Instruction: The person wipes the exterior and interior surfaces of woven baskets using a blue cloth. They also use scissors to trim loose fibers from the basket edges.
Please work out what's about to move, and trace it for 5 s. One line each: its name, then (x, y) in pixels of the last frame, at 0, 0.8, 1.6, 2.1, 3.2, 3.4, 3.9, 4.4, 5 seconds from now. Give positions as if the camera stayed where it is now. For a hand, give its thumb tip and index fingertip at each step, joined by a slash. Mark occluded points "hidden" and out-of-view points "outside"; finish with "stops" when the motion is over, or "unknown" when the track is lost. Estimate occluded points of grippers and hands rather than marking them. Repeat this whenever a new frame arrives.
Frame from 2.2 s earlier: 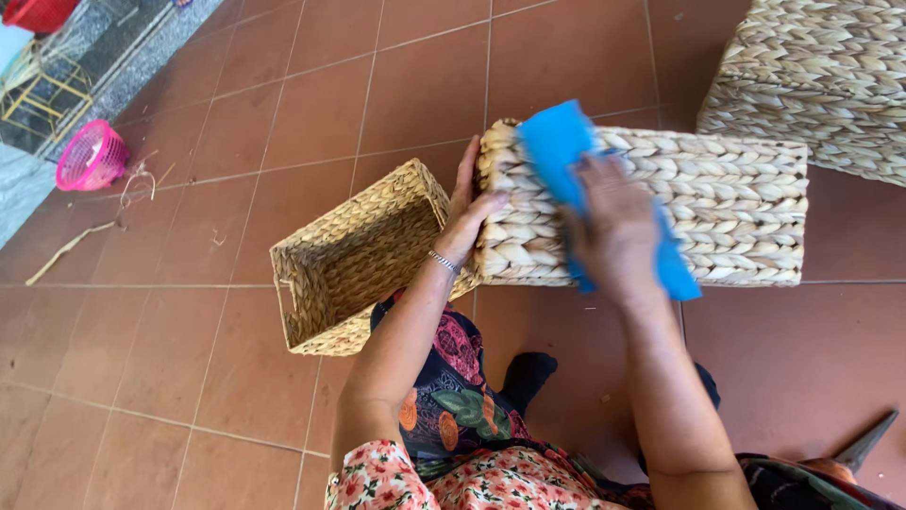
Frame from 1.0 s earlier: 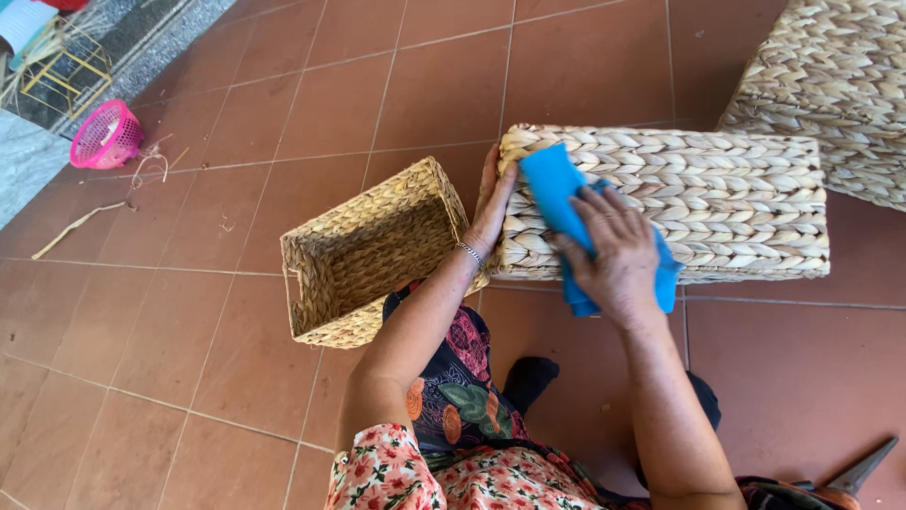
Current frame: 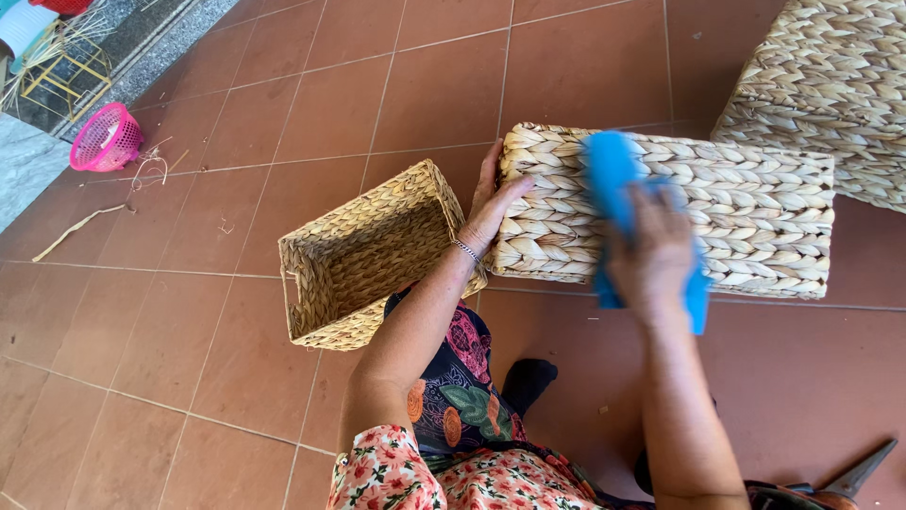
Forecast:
large woven basket: (662, 213) (667, 226) (593, 201) (598, 200) (593, 196) (578, 199) (594, 201) (575, 191) (576, 178)
blue cloth: (634, 220) (817, 259) (728, 242) (595, 227) (621, 213) (715, 252) (531, 216) (652, 270) (598, 190)
left hand: (527, 181)/(498, 141) (540, 189)/(507, 132) (572, 270)/(568, 167) (542, 239)/(527, 146) (540, 236)/(518, 142) (532, 228)/(507, 136) (538, 241)/(517, 151) (532, 247)/(513, 150) (553, 256)/(523, 167)
right hand: (616, 222)/(630, 192) (837, 248)/(864, 224) (728, 232)/(729, 232) (592, 233)/(609, 200) (622, 216)/(636, 192) (715, 241)/(737, 226) (534, 237)/(548, 208) (647, 259)/(650, 246) (596, 199)/(628, 157)

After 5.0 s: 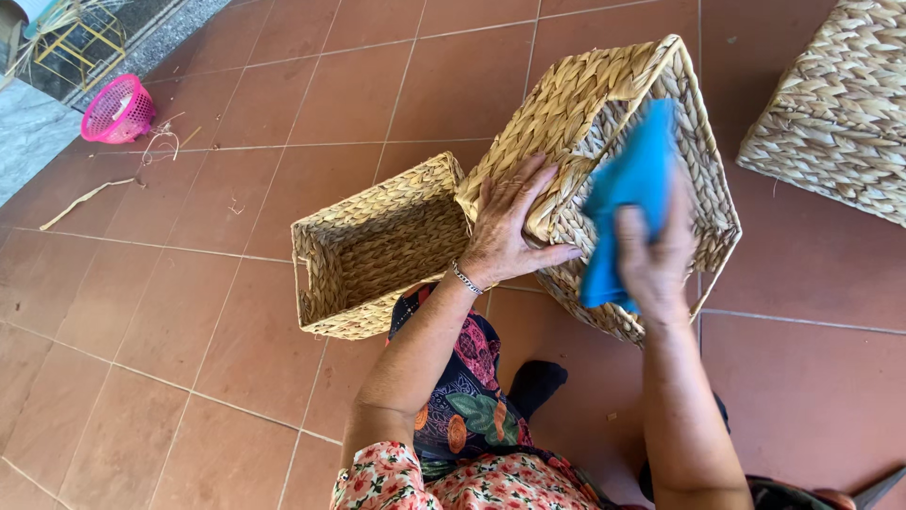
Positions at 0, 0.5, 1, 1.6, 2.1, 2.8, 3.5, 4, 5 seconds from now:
blue cloth: (628, 198) (675, 150) (609, 172) (615, 177) (592, 260) (684, 367) (695, 323) (727, 355) (666, 366)
left hand: (574, 262)/(551, 168) (580, 275)/(567, 185) (571, 261)/(550, 173) (576, 259)/(557, 163) (545, 215)/(544, 146) (547, 224)/(545, 157) (541, 218)/(539, 152) (546, 222)/(548, 153) (552, 222)/(554, 158)
right hand: (626, 208)/(663, 167) (687, 112)/(709, 79) (611, 175)/(616, 141) (602, 172)/(614, 129) (586, 261)/(594, 228) (648, 345)/(650, 328) (687, 304)/(705, 284) (712, 326)/(717, 313) (641, 335)/(645, 313)

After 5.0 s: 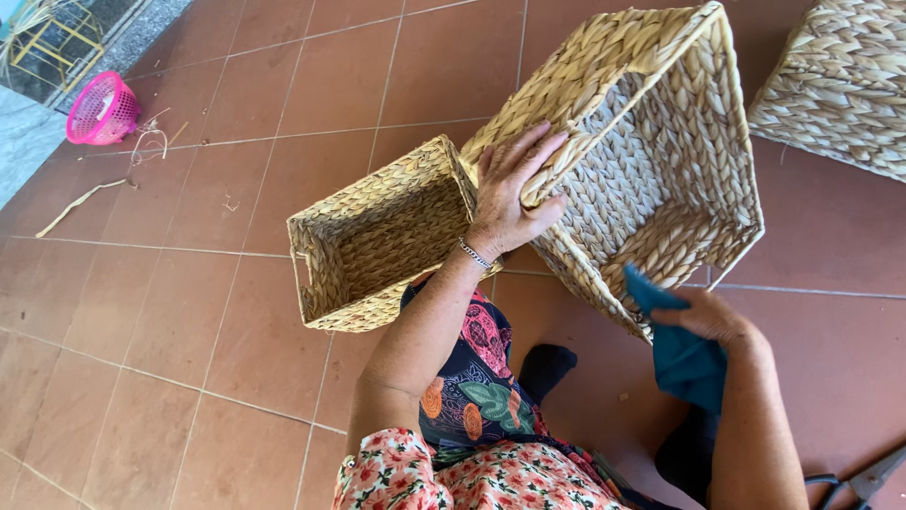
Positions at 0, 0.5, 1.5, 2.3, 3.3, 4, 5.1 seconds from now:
blue cloth: (679, 347) (602, 280) (624, 297) (604, 264) (688, 252) (693, 253) (610, 256)
left hand: (561, 204)/(561, 136) (566, 217)/(562, 152) (586, 226)/(579, 158) (587, 227)/(580, 157) (585, 228)/(577, 159) (584, 230)/(580, 160) (579, 219)/(572, 153)
right hand: (654, 317)/(657, 295) (590, 272)/(592, 257) (590, 267)/(586, 254) (589, 224)/(576, 214) (672, 283)/(678, 259) (688, 275)/(687, 265) (588, 220)/(578, 202)

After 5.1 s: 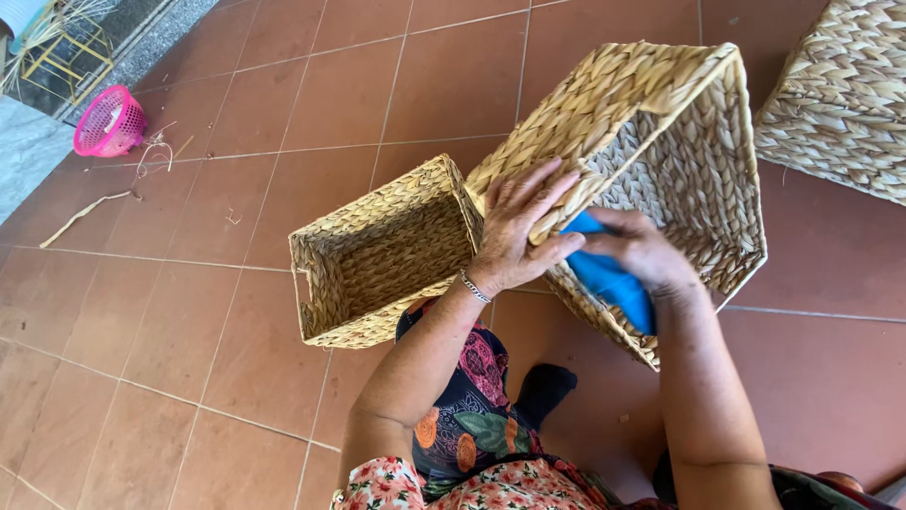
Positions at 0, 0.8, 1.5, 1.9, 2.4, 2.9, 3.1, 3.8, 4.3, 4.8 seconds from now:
large woven basket: (630, 191) (638, 195) (649, 203) (644, 205) (659, 197) (680, 198) (681, 200) (677, 217) (690, 221) (691, 222)
blue cloth: (609, 276) (619, 307) (612, 279) (609, 267) (632, 284) (638, 223) (644, 282) (589, 302) (584, 281) (618, 319)
left hand: (578, 240)/(571, 176) (606, 276)/(605, 206) (611, 290)/(618, 219) (595, 270)/(596, 203) (572, 251)/(585, 181) (582, 253)/(593, 185) (582, 255)/(596, 186) (579, 251)/(589, 186) (592, 252)/(598, 189) (588, 252)/(595, 188)
right hand: (586, 240)/(576, 223) (573, 243)/(574, 208) (608, 191)/(591, 184) (594, 259)/(605, 239) (637, 266)/(649, 268) (635, 240)/(653, 222) (638, 269)/(644, 278) (599, 312)/(591, 303) (565, 262)/(557, 247) (614, 330)/(610, 319)

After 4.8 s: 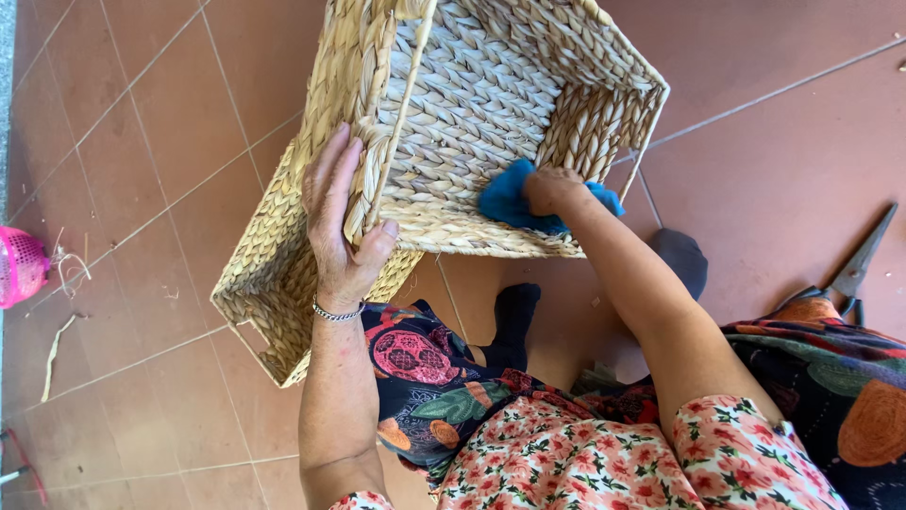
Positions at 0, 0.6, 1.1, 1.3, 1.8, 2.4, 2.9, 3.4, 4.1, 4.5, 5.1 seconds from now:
large woven basket: (478, 116) (451, 120) (446, 113) (464, 88) (473, 96) (483, 88) (486, 87) (471, 97) (475, 82) (483, 84) (498, 83)
blue cloth: (524, 198) (532, 166) (541, 169) (630, 155) (622, 143) (576, 154) (548, 209) (519, 142) (555, 101) (498, 240) (763, 148)
left hand: (394, 224)/(355, 146) (405, 217)/(363, 142) (451, 239)/(424, 167) (461, 252)/(456, 174) (452, 261)/(462, 188) (453, 246)/(476, 195) (455, 237)/(471, 169) (492, 217)/(446, 134) (466, 206)/(438, 133) (483, 207)/(454, 133) (470, 169)/(468, 112)
right hand: (526, 212)/(518, 202) (540, 195)/(525, 187) (549, 175)/(538, 157) (561, 136)/(565, 105) (584, 144)/(592, 123) (566, 169)/(558, 139) (526, 198)/(519, 177) (521, 59)/(500, 29) (571, 7)/(535, 7) (443, 179)/(431, 116) (705, 107)/(702, 68)

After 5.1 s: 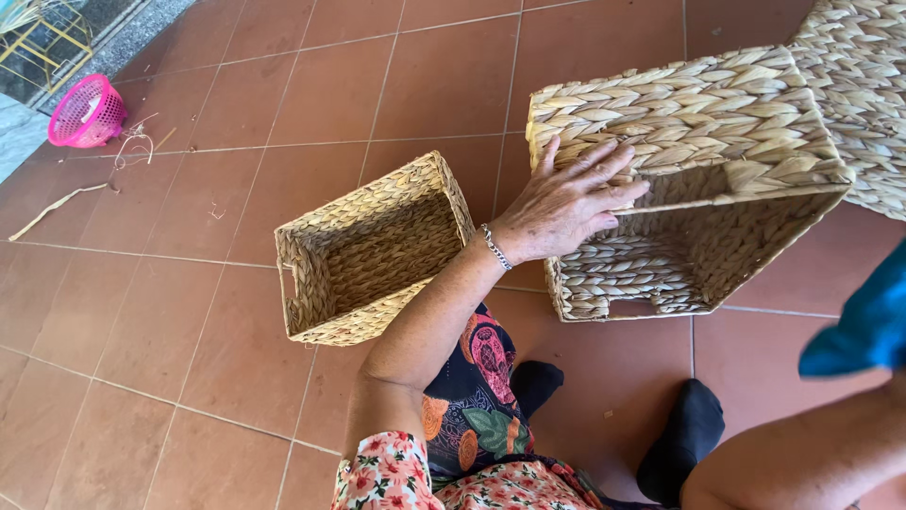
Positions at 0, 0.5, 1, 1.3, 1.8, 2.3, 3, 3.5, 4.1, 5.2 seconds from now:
large woven basket: (682, 181) (635, 171) (585, 190) (538, 198) (566, 170) (610, 148) (611, 188) (636, 198) (651, 215) (702, 192)
blue cloth: (864, 326) (759, 261) (719, 243) (673, 196) (731, 259) (757, 223) (773, 199) (808, 250) (804, 291) (626, 162)
left hand: (619, 229)/(647, 189) (568, 206)/(576, 170) (590, 219)/(578, 130) (598, 272)/(615, 154) (561, 167)/(591, 114) (555, 174)/(533, 95) (527, 207)/(504, 142) (527, 211)/(502, 141) (530, 167)/(503, 158) (588, 225)/(575, 147)
right hand: (828, 275)/(834, 249) (772, 218)/(768, 210) (725, 212)/(727, 207) (670, 189)/(681, 167) (740, 233)/(754, 227) (754, 210)/(777, 204) (745, 213)/(771, 205) (836, 230)/(828, 224) (839, 257)/(829, 261) (605, 228)/(624, 196)

